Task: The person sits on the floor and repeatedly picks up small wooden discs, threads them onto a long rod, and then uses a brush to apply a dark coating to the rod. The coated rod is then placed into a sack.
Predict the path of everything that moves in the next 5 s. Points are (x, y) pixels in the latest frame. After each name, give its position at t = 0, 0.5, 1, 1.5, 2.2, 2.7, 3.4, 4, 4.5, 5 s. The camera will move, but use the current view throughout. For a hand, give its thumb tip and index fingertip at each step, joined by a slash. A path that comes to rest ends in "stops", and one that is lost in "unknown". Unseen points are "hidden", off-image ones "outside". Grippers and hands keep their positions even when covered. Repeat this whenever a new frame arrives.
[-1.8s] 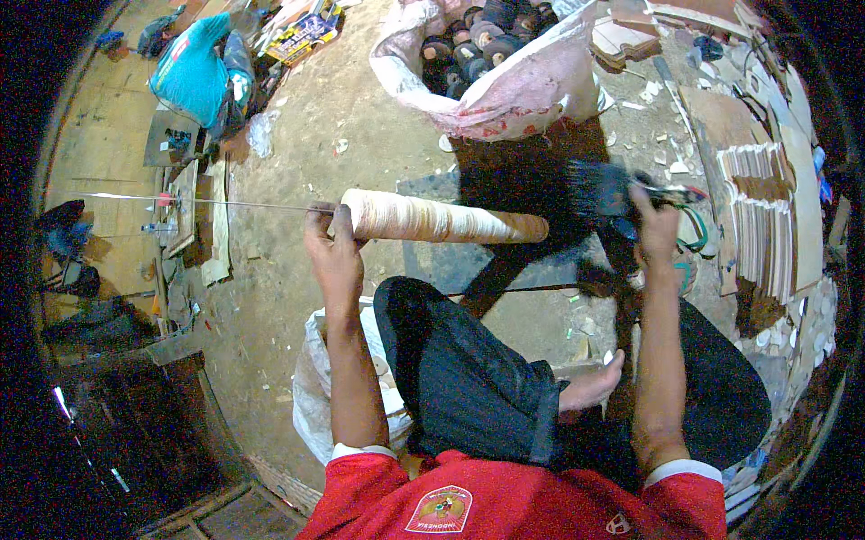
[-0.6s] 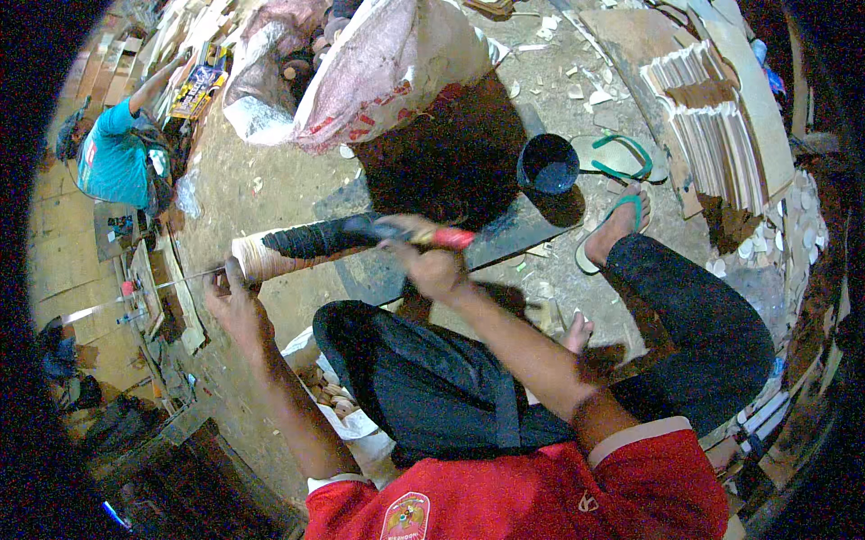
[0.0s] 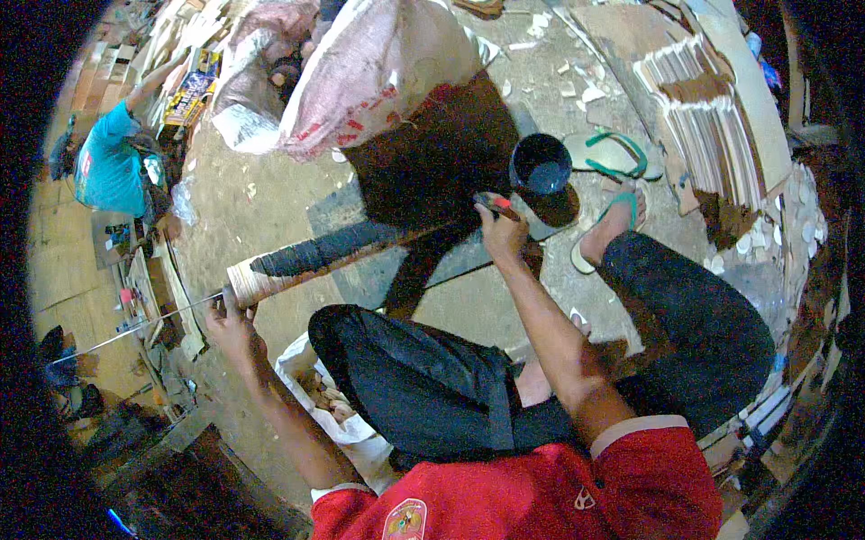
paintbrush with red-tipped handle: (487, 202) (486, 204) (398, 245) (373, 277) (489, 206) (497, 197) (546, 156) (574, 156) (472, 204) (497, 209)
left hand: (226, 288)/(224, 287) (221, 299)/(222, 297) (251, 300)/(250, 297) (246, 290)/(247, 290) (243, 292)/(243, 293) (241, 305)/(246, 304) (240, 301)/(244, 300) (238, 291)/(242, 291) (230, 276)/(239, 278) (231, 278)/(238, 276)
right hand: (468, 206)/(474, 199) (479, 204)/(488, 196) (413, 243)/(409, 230) (400, 264)/(392, 249) (465, 205)/(465, 197) (490, 201)/(499, 193) (527, 158)/(544, 161) (560, 155)/(579, 165) (468, 216)/(470, 204) (478, 208)/(479, 201)

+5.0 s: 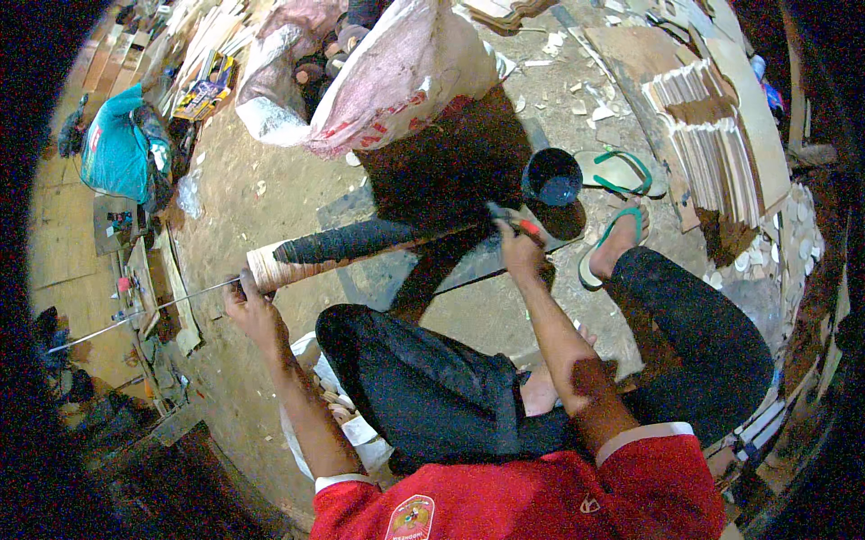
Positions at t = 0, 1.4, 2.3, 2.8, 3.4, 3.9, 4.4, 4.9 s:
paintbrush with red-tipped handle: (510, 219) (391, 289) (562, 167) (437, 217) (498, 211) (437, 219) (495, 203) (457, 224)
right hand: (491, 217)/(492, 210) (406, 275)/(394, 265) (557, 172)/(573, 174) (441, 235)/(443, 225) (477, 210)/(475, 203) (449, 237)/(444, 227) (480, 209)/(484, 200) (448, 232)/(447, 218)

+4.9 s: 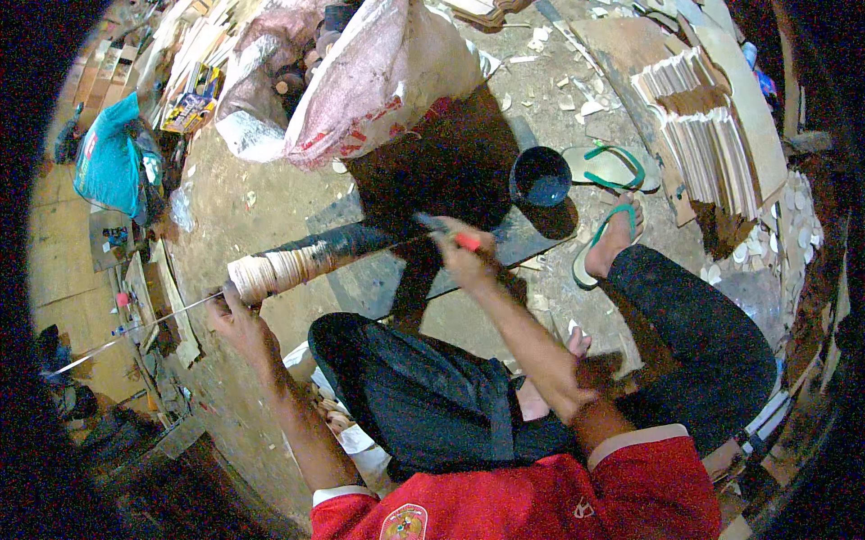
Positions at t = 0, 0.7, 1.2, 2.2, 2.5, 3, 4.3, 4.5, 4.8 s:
metal rod stacked with wooden discs: (314, 256) (305, 258) (308, 255) (319, 253) (314, 251) (306, 282) (308, 268) (305, 261) (304, 252)
paintbrush with red-tipped handle: (443, 229) (437, 240) (406, 233) (402, 209) (420, 239) (377, 270) (585, 157) (467, 184) (493, 216)
left hand: (226, 281)/(222, 276) (226, 280)/(228, 283) (232, 286)/(232, 277) (249, 281)/(244, 268) (238, 273)/(240, 274) (231, 325)/(228, 319) (222, 292)/(225, 292) (221, 282)/(226, 284) (217, 270)/(224, 271)
right hand: (434, 237)/(433, 224) (419, 245)/(420, 234) (399, 241)/(400, 229) (390, 232)/(399, 224) (413, 242)/(418, 228) (379, 280)/(379, 262) (574, 152)/(583, 162) (468, 199)/(472, 188) (469, 220)/(470, 215)

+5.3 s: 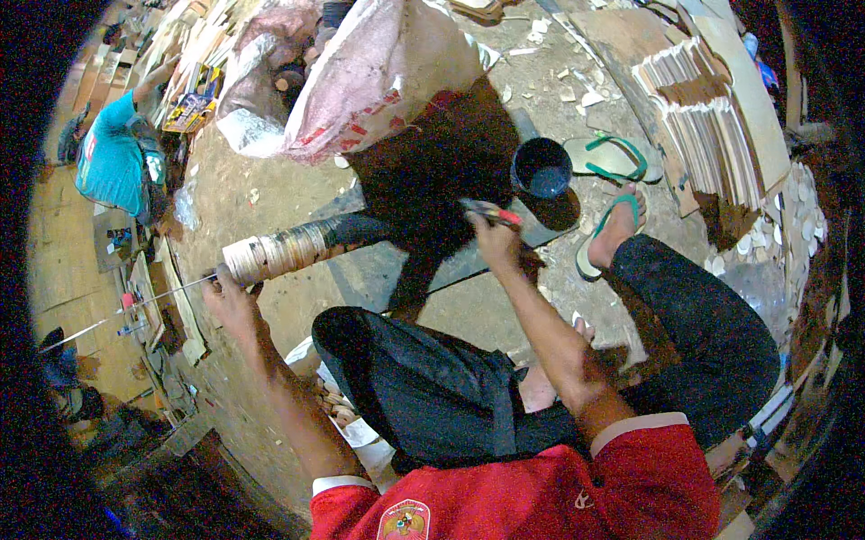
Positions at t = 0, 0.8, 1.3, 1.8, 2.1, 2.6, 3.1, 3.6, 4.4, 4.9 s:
paintbrush with red-tipped handle: (487, 211) (379, 255) (416, 242) (430, 246) (439, 240) (414, 230) (392, 209) (417, 207) (359, 275) (415, 224)
left hand: (219, 263)/(222, 263) (230, 272)/(228, 272) (230, 258)/(235, 260) (229, 252)/(233, 254) (228, 249)/(233, 250) (243, 263)/(240, 241) (249, 273)/(250, 270) (243, 267)/(246, 264) (244, 275)/(257, 273) (248, 282)/(250, 271)
right hand: (472, 212)/(476, 203) (399, 255)/(393, 240) (415, 251)/(408, 234) (422, 256)/(419, 238) (416, 250)/(413, 233) (407, 244)/(405, 232) (394, 235)/(392, 223) (398, 230)/(405, 215) (384, 264)/(379, 248) (393, 243)/(389, 228)

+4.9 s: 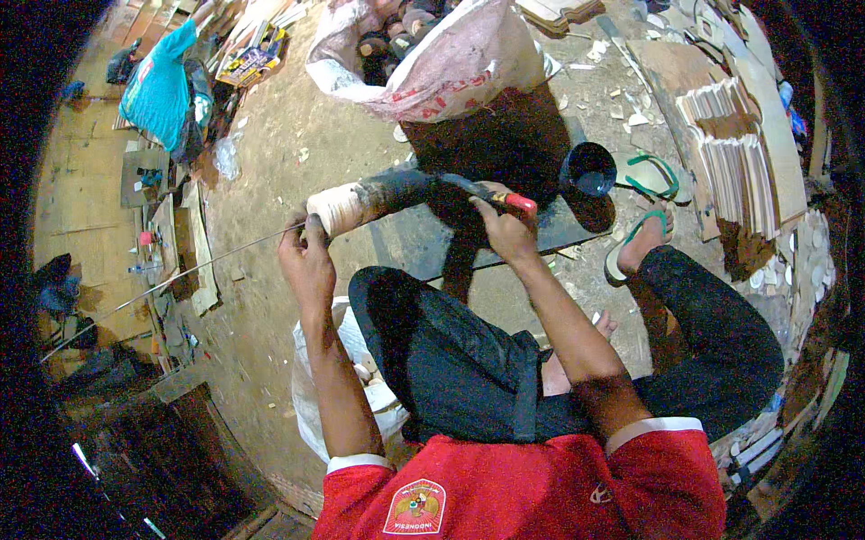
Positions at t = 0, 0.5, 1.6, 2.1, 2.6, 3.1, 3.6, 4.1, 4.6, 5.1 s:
metal rod stacked with wooden discs: (374, 197) (376, 198) (360, 219) (361, 212) (364, 216) (363, 210) (359, 211) (357, 209) (356, 204) (355, 219)
paintbrush with red-tipped handle: (481, 192) (475, 197) (462, 213) (471, 197) (483, 190) (498, 196) (524, 193) (528, 185) (523, 181) (395, 247)
left hand: (311, 214)/(312, 207) (309, 216)/(307, 207) (279, 233)/(276, 224) (285, 219)/(283, 214) (283, 219)/(282, 212) (285, 221)/(283, 215) (281, 221)/(281, 222) (273, 223)/(271, 219) (267, 224)/(269, 227) (279, 233)/(284, 237)
right hand: (458, 205)/(456, 191) (468, 204)/(470, 192) (462, 219)/(466, 210) (462, 211)/(464, 207) (471, 206)/(479, 204) (479, 202)/(485, 195) (498, 191)/(498, 188) (500, 182)/(503, 182) (513, 178)/(522, 175) (417, 242)/(414, 232)

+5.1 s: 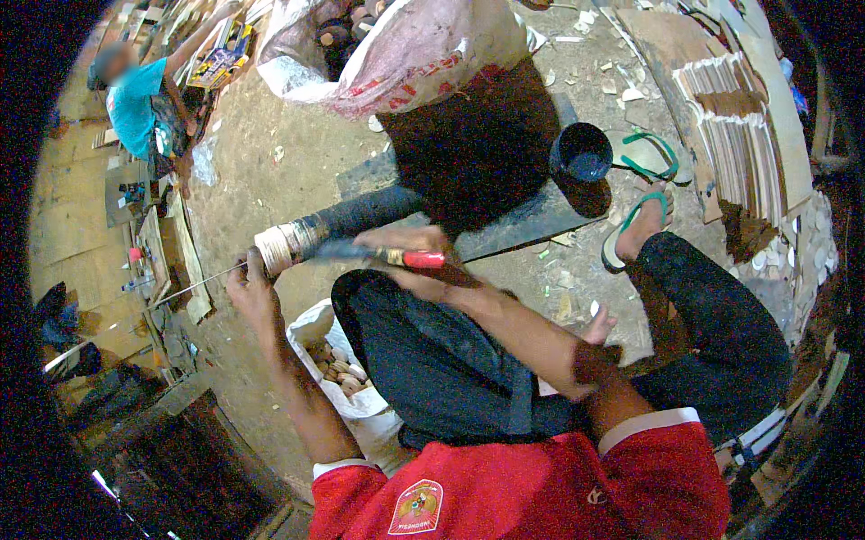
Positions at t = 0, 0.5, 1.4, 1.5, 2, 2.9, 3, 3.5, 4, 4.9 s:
metal rod stacked with wooden discs: (328, 225) (328, 212) (339, 221) (335, 222) (334, 222) (361, 197) (372, 190) (377, 120) (365, 113) (298, 171)
paintbrush with red-tipped handle: (372, 254) (393, 240) (449, 189) (496, 178) (412, 219) (609, 147) (597, 145) (622, 145) (638, 145) (426, 169)
left hand: (250, 251)/(258, 252) (248, 246)/(251, 244) (260, 256)/(265, 250) (261, 255)/(263, 246) (262, 246)/(265, 228) (292, 209)/(294, 196) (309, 189)/(309, 174) (330, 90)/(322, 75) (328, 82)/(320, 67) (258, 162)/(255, 161)
right hand: (396, 247)/(391, 236) (406, 227)/(406, 213) (434, 201)/(435, 194) (465, 182)/(468, 172) (424, 222)/(415, 207) (601, 148)/(621, 151) (586, 152)/(607, 150) (619, 136)/(626, 148) (632, 134)/(635, 144) (417, 185)/(416, 160)

